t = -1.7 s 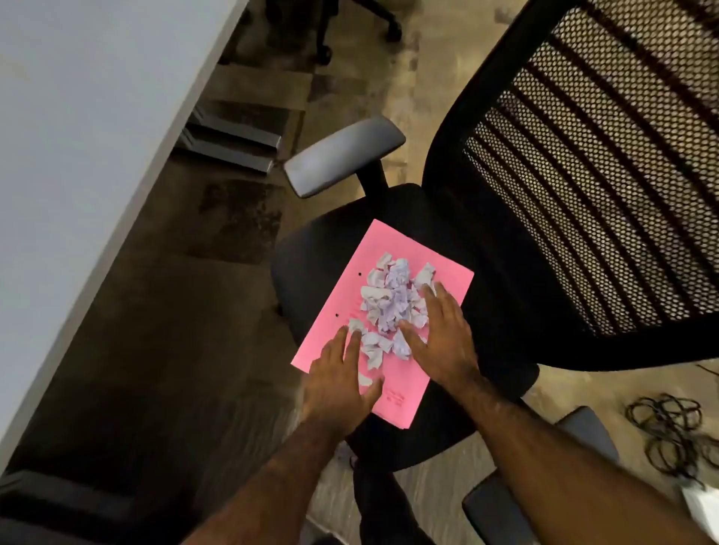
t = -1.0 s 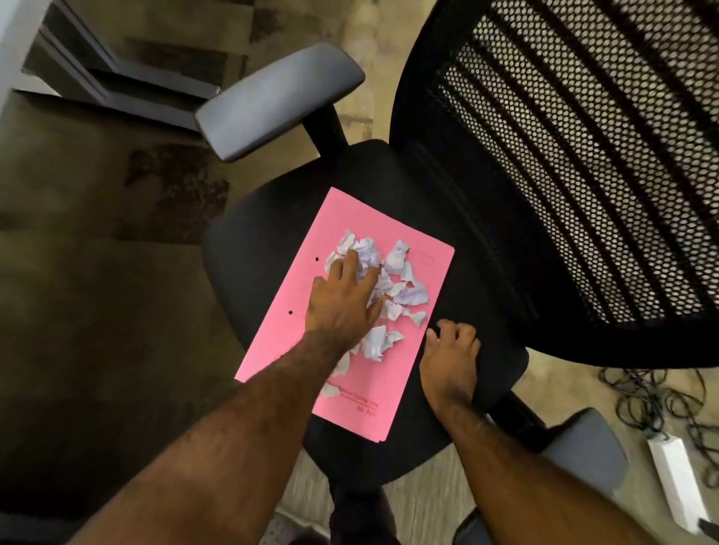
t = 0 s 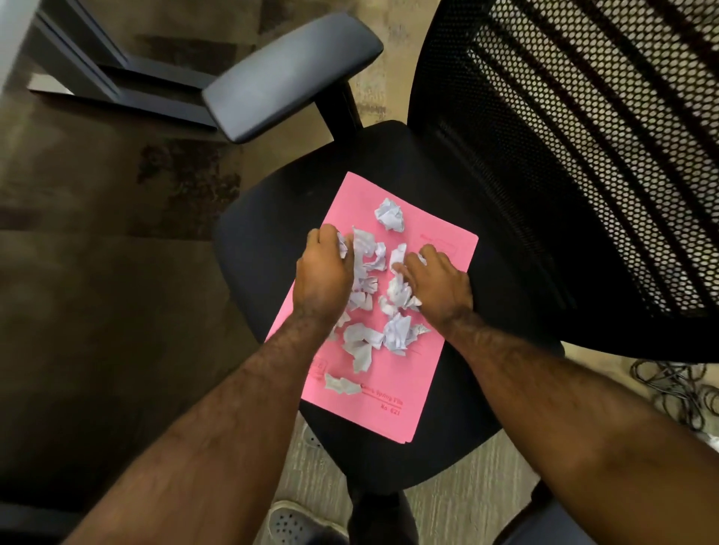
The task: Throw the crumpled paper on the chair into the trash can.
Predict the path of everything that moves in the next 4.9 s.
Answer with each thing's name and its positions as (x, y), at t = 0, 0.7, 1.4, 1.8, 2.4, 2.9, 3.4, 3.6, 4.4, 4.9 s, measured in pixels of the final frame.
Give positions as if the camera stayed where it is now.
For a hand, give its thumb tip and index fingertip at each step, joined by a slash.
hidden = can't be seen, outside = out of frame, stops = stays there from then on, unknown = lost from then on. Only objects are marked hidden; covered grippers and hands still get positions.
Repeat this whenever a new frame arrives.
bunch of crumpled white paper: (348, 256) (277, 320) outside outside hidden hidden hidden hidden hidden hidden
crumpled white paper: (401, 258) (375, 249) outside outside hidden hidden hidden hidden hidden hidden
bunch of crumpled white paper scraps: (361, 344) (361, 344) (361, 344) (361, 344) (361, 344) (361, 344) (361, 344) (361, 344) (361, 344) (361, 313)
bunch of crumpled white paper: (400, 321) (400, 321) (400, 321) (400, 321) (400, 321) (400, 321) (400, 321) (400, 321) (400, 321) (388, 307)
left hand: (348, 235)/(340, 241) (269, 252)/(284, 277) outside outside outside outside outside outside (386, 378)/(339, 321) (376, 339)/(361, 318)
right hand: (401, 266)/(410, 262) (374, 253)/(371, 270) outside outside outside outside outside outside (385, 355)/(423, 275) (375, 317)/(373, 288)

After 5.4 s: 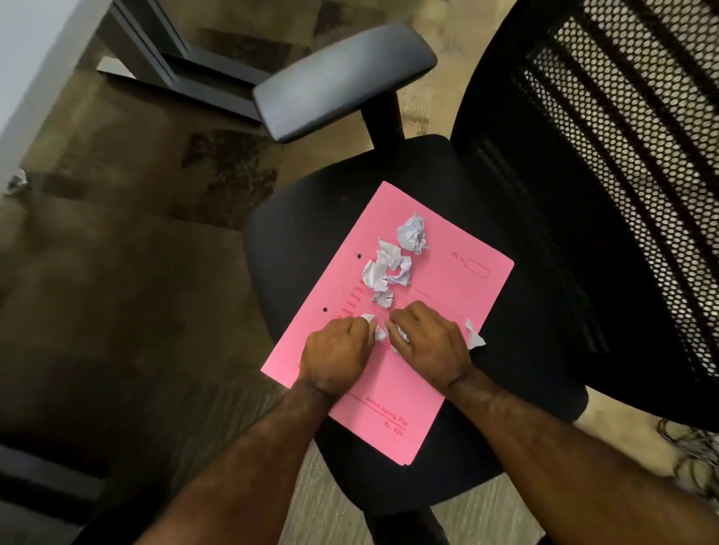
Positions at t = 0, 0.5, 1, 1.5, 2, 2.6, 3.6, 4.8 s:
bunch of crumpled white paper scraps: (374, 328) (274, 387) outside outside hidden hidden hidden hidden
bunch of crumpled white paper: (402, 333) (334, 361) outside outside outside hidden hidden hidden
left hand: (374, 327)/(362, 338) (262, 382)/(263, 407) outside outside outside outside outside (415, 309)/(382, 246)
right hand: (392, 319)/(396, 317) (321, 347)/(324, 339) outside outside outside outside outside (444, 336)/(463, 298)

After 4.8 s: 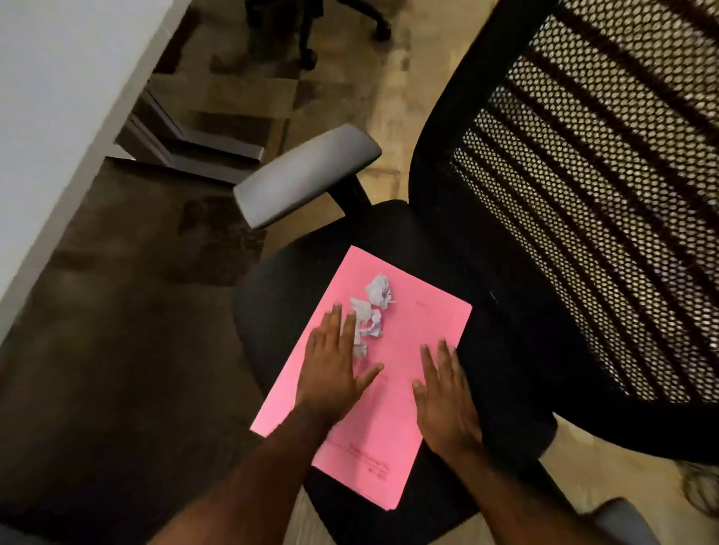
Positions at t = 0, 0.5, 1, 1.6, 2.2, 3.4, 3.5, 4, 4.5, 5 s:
bunch of crumpled white paper pieces: (365, 321) (370, 322) (359, 358) (304, 397) (232, 448) hidden hidden hidden hidden hidden
crumpled white paper ball: (380, 292) (380, 292) (374, 320) (361, 342) (345, 368) outside outside hidden hidden hidden
left hand: (384, 360)/(351, 307) (377, 329)/(360, 308) (355, 350)/(344, 354) (334, 335)/(335, 355) (197, 433)/(215, 466) outside outside outside outside outside
right hand: (417, 380)/(429, 344) (378, 319)/(399, 283) (355, 342)/(357, 320) (354, 357)/(364, 356) (333, 359)/(336, 378) outside outside outside outside outside/(188, 518)

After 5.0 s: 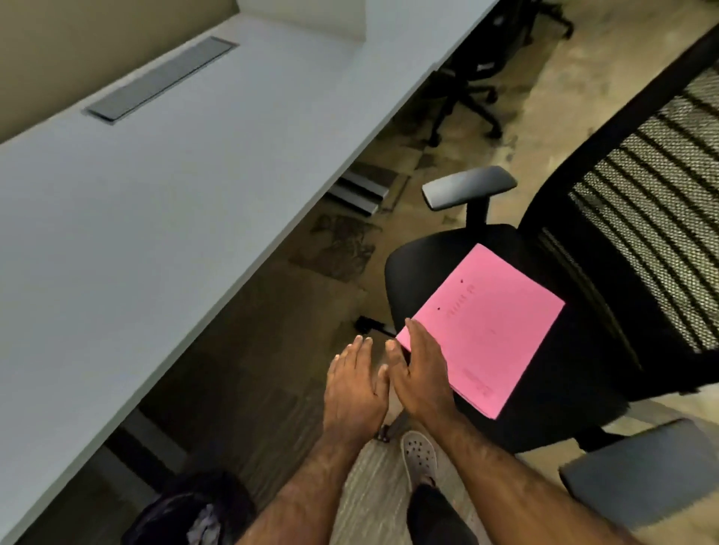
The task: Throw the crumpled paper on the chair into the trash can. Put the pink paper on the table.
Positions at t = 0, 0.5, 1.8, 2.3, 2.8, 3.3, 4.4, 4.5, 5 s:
pink paper folder: (482, 328) (483, 329) (321, 242) (150, 213) (79, 163) (65, 153) stops
left hand: (383, 365)/(368, 337) (446, 316)/(425, 297) (254, 279)/(257, 256) (77, 270)/(54, 249) (42, 200)/(20, 199) (38, 178)/(14, 187) (14, 136)/outside (8, 143)/outside (38, 262)/outside
right hand: (390, 344)/(406, 320) (506, 329)/(543, 334) (379, 225)/(389, 200) (219, 196)/(235, 174) (134, 137)/(138, 121) (104, 135)/(114, 119) (78, 140)/(77, 95) (80, 144)/(81, 96) (133, 237)/(137, 167)

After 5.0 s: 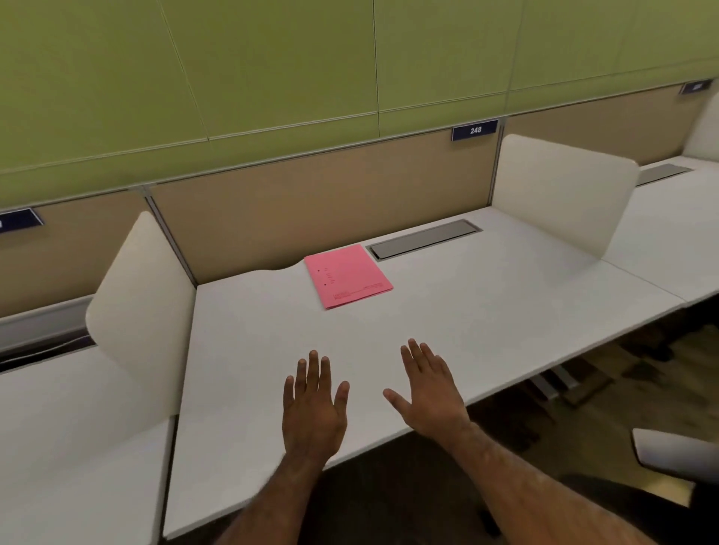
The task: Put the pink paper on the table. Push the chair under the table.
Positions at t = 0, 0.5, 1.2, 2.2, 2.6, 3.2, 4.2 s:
left hand: (343, 384)/(320, 355) (375, 479)/(339, 428) outside unknown
right hand: (386, 386)/(407, 342) (436, 473)/(460, 407) outside unknown

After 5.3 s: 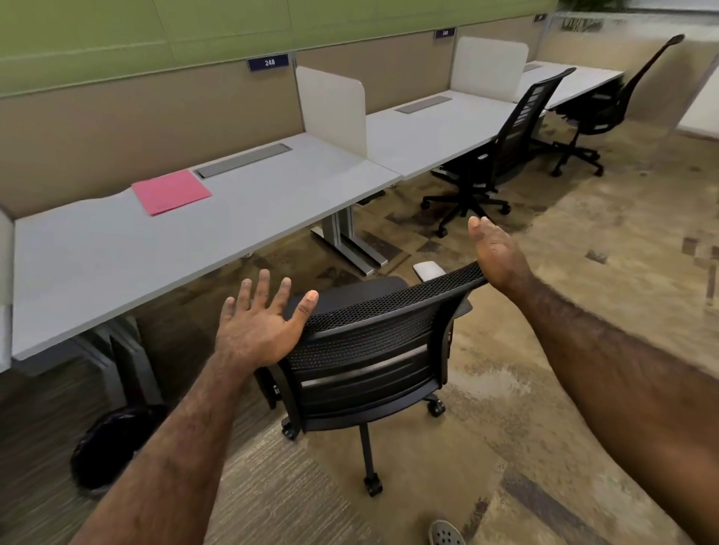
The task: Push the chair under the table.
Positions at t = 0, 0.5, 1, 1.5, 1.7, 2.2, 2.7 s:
black mesh-back office chair: (365, 360) (330, 334) (287, 304) (257, 264) (246, 252) (230, 237) (230, 236)
left hand: (312, 298)/(286, 274) (282, 276)/(257, 258) (232, 248)/(207, 232) (189, 217)/(164, 206) (177, 207)/(154, 197) (168, 198)/(143, 192) (162, 197)/(140, 191)
right hand: (472, 224)/(472, 221) (415, 206)/(428, 200) (347, 196)/(361, 182) (289, 176)/(305, 170) (275, 173)/(291, 170) (256, 162)/(271, 161) (254, 156)/(268, 153)

